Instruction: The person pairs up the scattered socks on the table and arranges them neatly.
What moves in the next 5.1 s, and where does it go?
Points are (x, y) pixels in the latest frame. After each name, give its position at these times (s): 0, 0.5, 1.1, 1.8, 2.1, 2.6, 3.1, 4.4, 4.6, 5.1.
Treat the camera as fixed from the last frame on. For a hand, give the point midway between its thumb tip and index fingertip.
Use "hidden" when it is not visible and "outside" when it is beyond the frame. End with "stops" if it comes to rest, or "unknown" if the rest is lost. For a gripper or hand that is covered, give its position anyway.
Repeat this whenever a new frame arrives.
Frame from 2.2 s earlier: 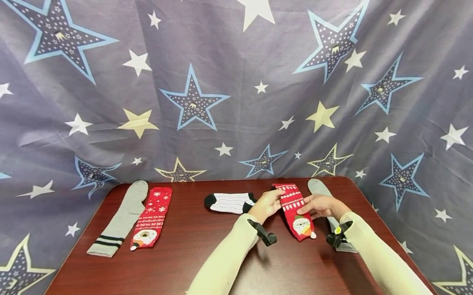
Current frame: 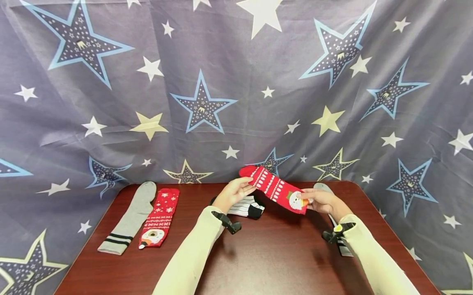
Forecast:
red snowman sock with white patterned bands: (275, 188) (270, 188) (265, 188) (256, 190) (253, 193) (246, 204) (243, 214) (243, 222) stops
left hand: (246, 179) (238, 179) (231, 183) (221, 186) (215, 189) (207, 197) (204, 207) (203, 217) stops
right hand: (290, 194) (289, 189) (287, 188) (280, 186) (275, 187) (268, 195) (266, 206) (265, 215) stops

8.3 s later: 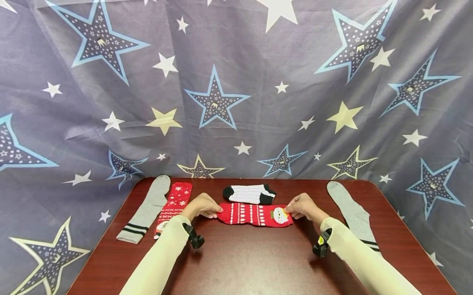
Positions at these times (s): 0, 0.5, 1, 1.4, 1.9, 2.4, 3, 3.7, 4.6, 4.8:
left hand: (216, 210) (214, 210) (214, 210) (214, 210) (213, 210) (213, 211) (213, 211) (209, 202) (166, 187) (165, 188)
right hand: (280, 210) (280, 210) (281, 210) (281, 210) (281, 211) (281, 211) (281, 211) (271, 192) (216, 196) (207, 201)

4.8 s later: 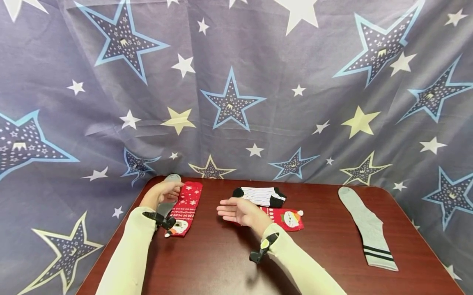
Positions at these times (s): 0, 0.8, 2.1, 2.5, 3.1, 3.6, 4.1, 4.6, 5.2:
red Christmas sock with white snowflakes: (186, 208) (186, 208) (188, 209) (191, 208) (195, 212) (196, 213) (200, 208) stops
left hand: (176, 187) (181, 191) (179, 194) (179, 195) (180, 199) (181, 201) (187, 202) (189, 202) (189, 198)
right hand: (218, 201) (197, 216) (189, 216) (196, 213) (192, 222) (194, 220) (200, 211) (201, 213) (202, 220)

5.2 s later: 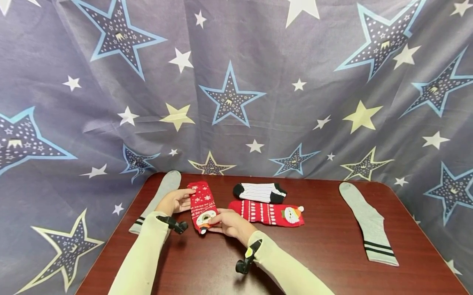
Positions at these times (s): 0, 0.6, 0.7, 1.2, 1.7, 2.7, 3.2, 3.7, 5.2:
red Christmas sock with white snowflakes: (202, 206) (203, 204) (203, 204) (202, 202) (201, 201) (211, 197) (216, 192) (229, 193) (263, 200)
left hand: (189, 194) (188, 190) (188, 189) (184, 185) (180, 182) (185, 183) (190, 183) (201, 186) (223, 194)
right hand: (202, 216) (208, 214) (209, 214) (209, 213) (209, 213) (222, 194) (236, 185) (254, 187) (291, 195)

